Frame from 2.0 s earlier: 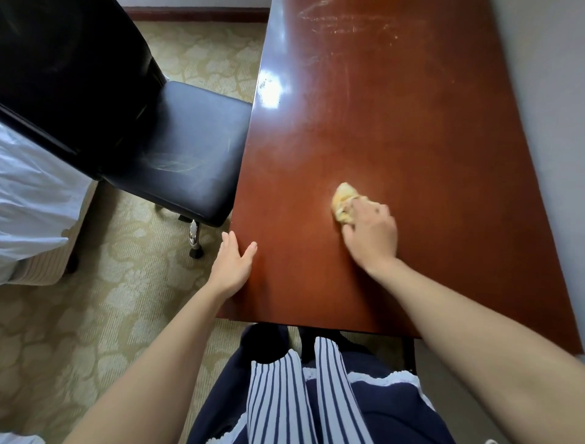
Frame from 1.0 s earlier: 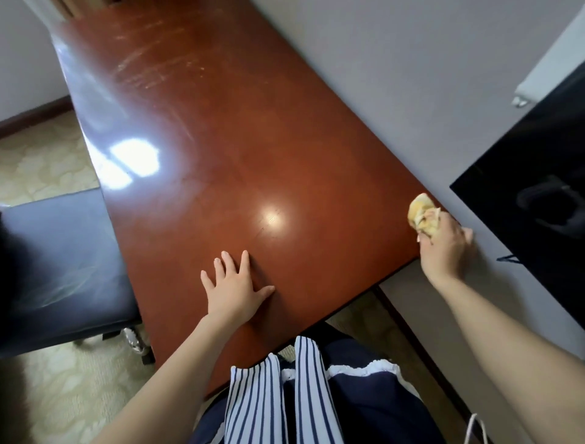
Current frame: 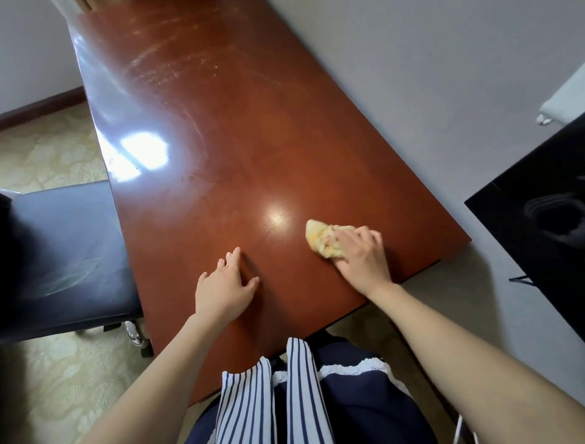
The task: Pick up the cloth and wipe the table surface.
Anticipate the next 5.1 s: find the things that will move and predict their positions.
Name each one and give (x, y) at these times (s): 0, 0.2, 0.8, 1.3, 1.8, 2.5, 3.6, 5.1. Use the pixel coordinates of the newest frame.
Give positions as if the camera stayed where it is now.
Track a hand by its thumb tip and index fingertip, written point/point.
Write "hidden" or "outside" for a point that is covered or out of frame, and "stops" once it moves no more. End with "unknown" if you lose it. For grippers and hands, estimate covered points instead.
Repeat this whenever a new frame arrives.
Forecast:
crumpled yellow cloth: (324, 239) (368, 200) (293, 186) (200, 237) (142, 278) (133, 171) (207, 160) (221, 172)
left hand: (256, 272)/(236, 241) (253, 277)/(232, 241) (238, 280)/(227, 247) (136, 284)/(137, 248) (97, 277)/(104, 242) (113, 212)/(114, 186) (132, 198)/(145, 171) (170, 193)/(186, 165)
right hand: (337, 257)/(336, 237) (376, 220)/(383, 198) (295, 199)/(302, 187) (201, 257)/(207, 243) (160, 292)/(146, 283) (148, 180)/(138, 168) (209, 173)/(216, 159) (219, 189)/(221, 178)

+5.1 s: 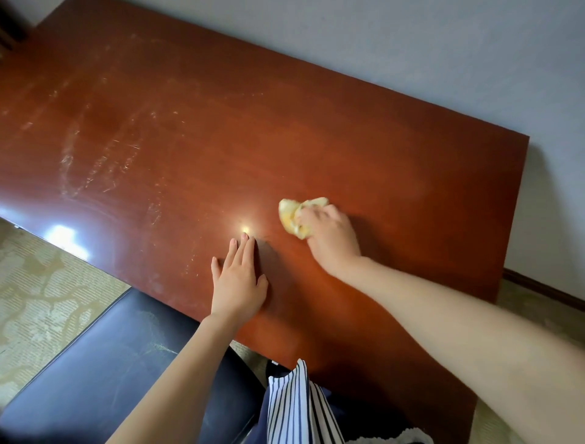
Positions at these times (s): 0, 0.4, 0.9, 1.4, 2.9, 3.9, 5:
crumpled yellow cloth: (297, 216) (279, 278) (293, 168) (284, 203) (320, 196) (364, 146) (375, 133)
left hand: (257, 273)/(249, 233) (245, 265)/(246, 231) (255, 260)/(249, 224) (245, 235)/(245, 217) (317, 203)/(282, 140) stops
right hand: (312, 233)/(299, 221) (309, 280)/(291, 282) (317, 168)/(299, 163) (311, 216)/(290, 203) (340, 208)/(327, 198) (378, 162)/(371, 143) (378, 155)/(380, 141)

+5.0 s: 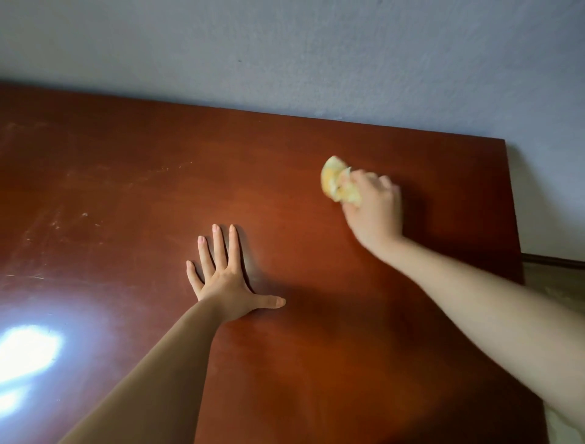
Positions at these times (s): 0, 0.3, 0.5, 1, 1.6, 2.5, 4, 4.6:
crumpled yellow cloth: (338, 181) (271, 280) (269, 247) (313, 124) (274, 220) (234, 123) (315, 220) (333, 120)
left hand: (292, 301)/(228, 221) (292, 298)/(229, 221) (291, 303)/(229, 222) (293, 301)/(230, 222) (292, 302)/(230, 223) (292, 302)/(230, 221) (291, 302)/(240, 219) (291, 302)/(241, 220)
right hand: (348, 207)/(346, 189) (294, 292)/(277, 283) (303, 257)/(279, 243) (318, 135)/(325, 121) (304, 232)/(282, 215) (248, 126)/(242, 112) (333, 243)/(325, 224) (341, 131)/(346, 115)

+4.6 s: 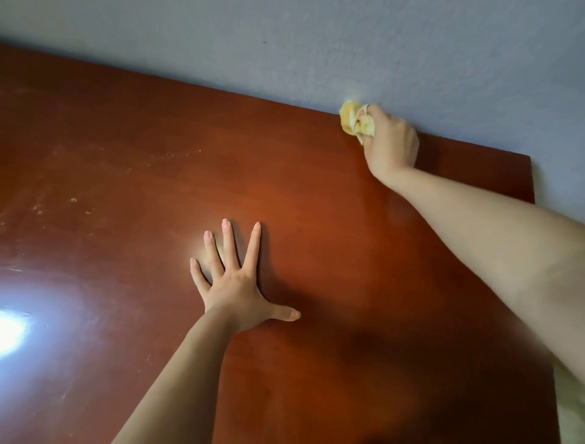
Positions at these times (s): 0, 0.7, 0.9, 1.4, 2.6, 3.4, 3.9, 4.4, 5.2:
crumpled yellow cloth: (356, 120) (251, 213) (239, 258) outside outside outside outside outside outside
left hand: (306, 316)/(254, 220) (294, 309)/(255, 252) (260, 349)/(214, 317) outside outside outside outside outside outside
right hand: (365, 133)/(371, 116) (269, 228)/(264, 204) (263, 278)/(252, 253) outside outside outside outside outside outside

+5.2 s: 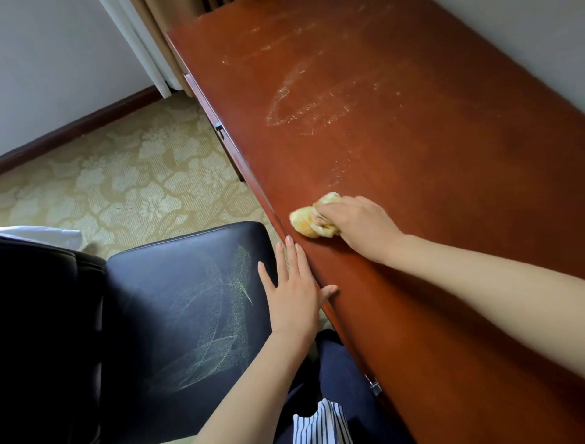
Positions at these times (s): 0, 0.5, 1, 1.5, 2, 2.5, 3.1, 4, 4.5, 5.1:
crumpled yellow cloth: (314, 218) (347, 244) (324, 167) (369, 274) (410, 167) (353, 245) (375, 145) (341, 255) (467, 253) (419, 212)
left hand: (336, 278)/(292, 237) (341, 279)/(291, 220) (340, 279)/(290, 220) (339, 281)/(290, 222) (339, 280)/(291, 222) (340, 282)/(291, 223) (340, 280)/(290, 222) (337, 282)/(291, 221) (345, 262)/(292, 223) (384, 205)/(387, 176)
right hand: (344, 225)/(324, 214) (371, 244)/(360, 248) (342, 176)/(333, 161) (402, 298)/(380, 281) (419, 177)/(426, 157) (373, 269)/(362, 248) (386, 151)/(387, 140) (362, 277)/(353, 254) (487, 286)/(483, 266) (424, 238)/(424, 218)

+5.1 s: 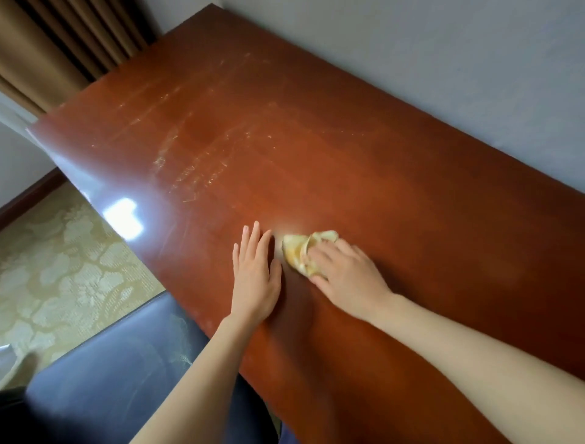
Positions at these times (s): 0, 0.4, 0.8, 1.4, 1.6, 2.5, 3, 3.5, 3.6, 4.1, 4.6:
crumpled yellow cloth: (305, 252) (353, 226) (383, 125) (335, 166) (391, 157) (328, 130) (377, 133) (305, 98) (279, 112) (306, 132) (385, 97)
left hand: (272, 253)/(269, 225) (314, 199)/(312, 173) (315, 197)/(317, 178) (310, 193)/(313, 174) stops
right hand: (317, 276)/(311, 256) (379, 242)/(368, 234) (391, 137)/(396, 123) (352, 175)/(345, 171) (407, 166)/(403, 162) (339, 146)/(336, 140) (393, 149)/(388, 141) (314, 103)/(307, 102) (290, 115)/(283, 117) (327, 138)/(320, 136) (396, 109)/(393, 104)

